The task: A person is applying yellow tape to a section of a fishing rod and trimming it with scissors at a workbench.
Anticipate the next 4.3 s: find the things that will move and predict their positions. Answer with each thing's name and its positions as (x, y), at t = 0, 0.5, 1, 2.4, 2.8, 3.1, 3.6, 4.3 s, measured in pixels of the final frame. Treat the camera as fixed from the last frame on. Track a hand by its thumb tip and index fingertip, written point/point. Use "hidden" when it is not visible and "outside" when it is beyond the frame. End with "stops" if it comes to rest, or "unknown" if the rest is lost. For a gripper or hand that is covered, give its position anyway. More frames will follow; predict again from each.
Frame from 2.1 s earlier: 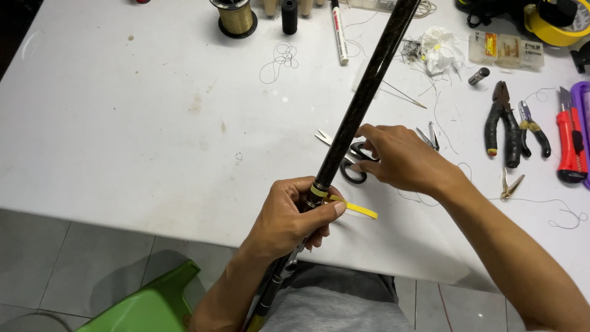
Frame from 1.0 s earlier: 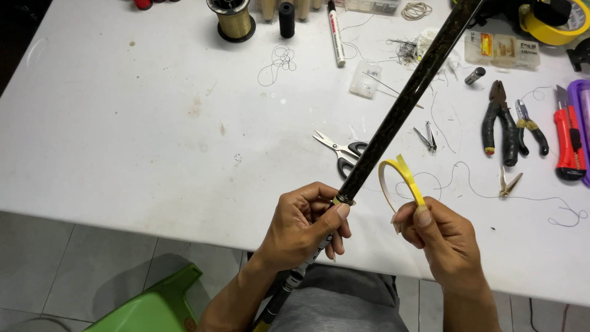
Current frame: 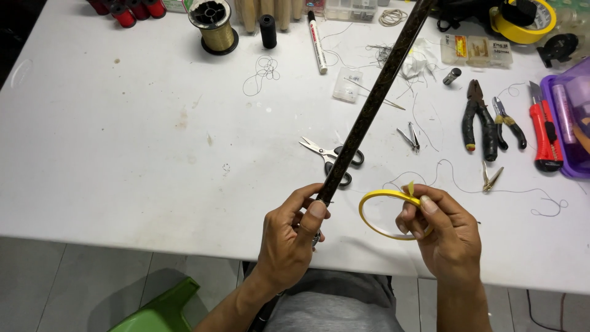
black fishing rod: (343, 161) (347, 163) (368, 173) (378, 176) (379, 176) (378, 175) (375, 175) (373, 176)
thin yellow tape roll: (395, 212) (393, 205) (379, 207) (393, 220) (393, 219) stops
left hand: (320, 204)/(330, 189) (317, 196)/(333, 187) (323, 191)/(354, 196) (341, 202)/(363, 197) (342, 202)/(364, 197) stops
right hand: (427, 204)/(409, 191) (418, 206)/(407, 196) (397, 212)/(390, 205) (369, 217)/(367, 222) (367, 217)/(365, 223) stops

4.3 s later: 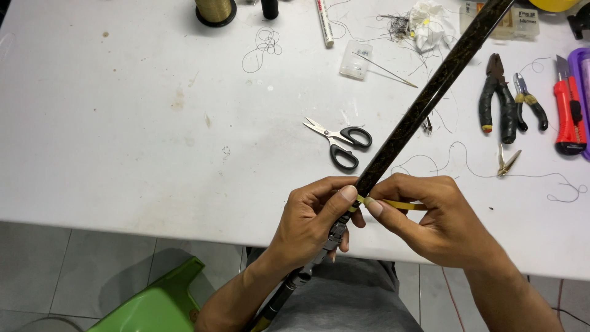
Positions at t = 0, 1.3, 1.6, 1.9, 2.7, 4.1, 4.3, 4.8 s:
black fishing rod: (382, 161) (370, 159) (376, 160) (379, 160) (378, 161) (377, 162) (379, 162) (374, 163)
thin yellow tape roll: (400, 205) (393, 208) (394, 206) (397, 207) (398, 207) (397, 216) stops
left hand: (351, 192)/(368, 182) (342, 190)/(361, 178) (344, 189)/(365, 187) (344, 187)/(370, 194) (350, 214)/(366, 194) (353, 230)/(356, 200) (352, 230)/(357, 202) (349, 233)/(352, 201)
right hand: (369, 205)/(370, 212) (385, 226)/(388, 244) (385, 222)/(393, 244) (389, 222)/(402, 249) (395, 225)/(410, 250) (396, 231)/(408, 259) (395, 234)/(410, 263) (393, 234)/(410, 264)

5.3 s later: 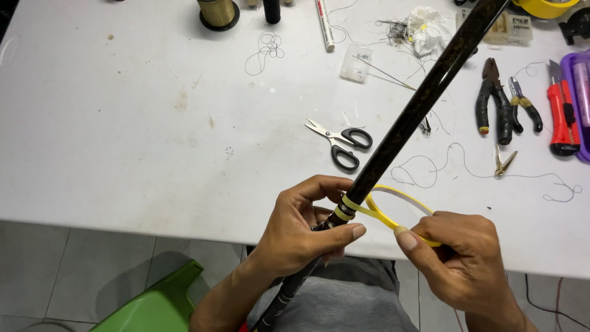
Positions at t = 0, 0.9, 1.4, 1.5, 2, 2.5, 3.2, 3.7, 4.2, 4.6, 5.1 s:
black fishing rod: (379, 160) (390, 161) (382, 162) (384, 162) (392, 162) (396, 163) (398, 164) (405, 165) (410, 165) stops
thin yellow tape roll: (400, 214) (402, 214) (401, 223) (402, 226) (401, 214) (401, 215) (400, 216) stops
left hand: (364, 231)/(359, 191) (359, 229)/(368, 197) (362, 224)/(359, 187) (362, 224)/(358, 186) (360, 228)/(370, 196) (364, 236)/(367, 202) (363, 234)/(373, 200) (360, 239)/(378, 209) (354, 212)/(381, 213) (357, 211)/(389, 217) (356, 212)/(385, 217)
right hand: (402, 231)/(415, 259) (401, 230)/(416, 259) (399, 244)/(412, 272) (398, 246)/(410, 273) (394, 230)/(417, 261) (394, 233)/(414, 264) (392, 231)/(412, 262) (390, 229)/(410, 260) (387, 231)/(403, 259) (384, 229)/(400, 254) (386, 233)/(406, 264)

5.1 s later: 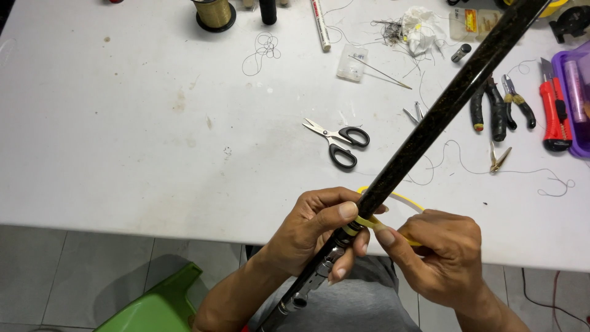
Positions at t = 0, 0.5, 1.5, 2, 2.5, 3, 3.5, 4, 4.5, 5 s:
black fishing rod: (406, 160) (418, 161) (345, 159) (340, 159) (343, 162) (356, 164) (356, 164) (353, 163) (297, 161) (290, 163)
thin yellow tape roll: (393, 214) (391, 206) (364, 215) (351, 215) (342, 216) (350, 221) (350, 220) (349, 219) (319, 205) (313, 198)
black-handled scissors: (335, 139) (335, 139) (335, 139) (328, 136) (355, 141) (406, 205) (386, 203) (375, 201) (330, 130) (308, 121)
left hand: (353, 207)/(382, 212) (363, 216)/(384, 218) (341, 219)/(339, 217) (337, 214)/(335, 212) (339, 213)/(337, 215) (347, 218)/(345, 219) (348, 218)/(345, 217) (346, 216)/(343, 216) (310, 203)/(310, 197) (307, 197)/(307, 192)
right hand: (383, 228)/(404, 258) (375, 226)/(390, 240) (371, 248)/(360, 248) (352, 156)/(345, 140) (372, 153)/(365, 144) (445, 223)/(405, 183) (438, 190)/(430, 202) (434, 190)/(431, 208) (341, 143)/(344, 128) (324, 168)/(318, 183)

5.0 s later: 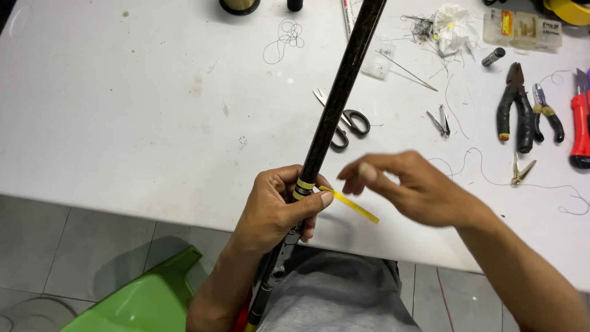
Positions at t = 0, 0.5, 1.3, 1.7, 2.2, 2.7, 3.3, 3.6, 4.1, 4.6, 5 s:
black fishing rod: (314, 160) (355, 165) (402, 167) (405, 167) (428, 171) (406, 182) (337, 213) (319, 201) (285, 227) (305, 232) (307, 230)
thin yellow tape roll: (352, 205) (367, 201) (371, 217) (371, 217) (371, 217) (371, 217) (371, 217) (371, 217) (358, 205) (449, 190) (431, 199)
left hand: (330, 197)/(329, 192) (305, 163)/(353, 162) (332, 161)/(390, 182) (334, 162)/(394, 179) (346, 179)/(393, 183) (329, 197)/(342, 200) (441, 152)/(441, 148) (393, 150)/(406, 143) (354, 172)/(369, 160) (372, 201)/(379, 195) (351, 223)/(358, 217)
right hand: (351, 169)/(341, 184) (354, 230)/(354, 217) (376, 209)/(370, 197) (373, 210)/(371, 193) (454, 157)/(413, 148) (442, 148)/(401, 165) (317, 223)/(292, 235) (327, 244)/(325, 218) (355, 226)/(363, 224) (492, 206)/(468, 215) (469, 205)/(440, 189)

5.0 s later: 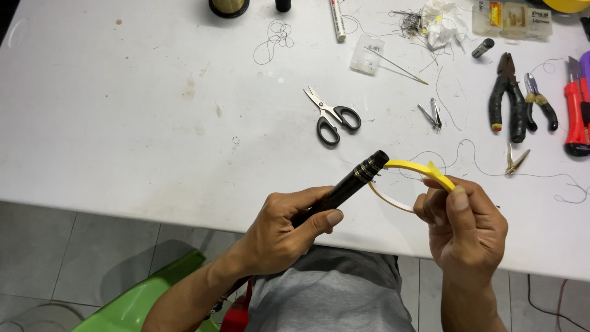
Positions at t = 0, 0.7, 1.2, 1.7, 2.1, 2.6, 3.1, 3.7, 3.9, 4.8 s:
black fishing rod: (295, 223) (325, 212) (324, 224) (341, 215) (365, 208) (384, 206) (395, 202) (396, 197) stops
thin yellow tape roll: (412, 186) (439, 181) (438, 191) (450, 198) (467, 199) (486, 187) (494, 185) (489, 187) stops
left hand: (337, 214)/(346, 209) (403, 152)/(402, 170) (397, 175)/(407, 182) (392, 195)/(406, 195) (401, 203)/(411, 205) (412, 203)/(419, 165) (415, 195)/(421, 164) (417, 193)/(433, 173) (417, 192)/(435, 173) (420, 187)/(435, 168)
right hand: (457, 194)/(429, 180) (490, 177)/(477, 166) (488, 181)/(477, 171) (490, 193)/(483, 190) (496, 199)/(485, 198) (478, 197)/(471, 187) (464, 207)/(475, 198) (447, 205)/(466, 203) (449, 204)/(465, 203) (447, 198)/(464, 195)

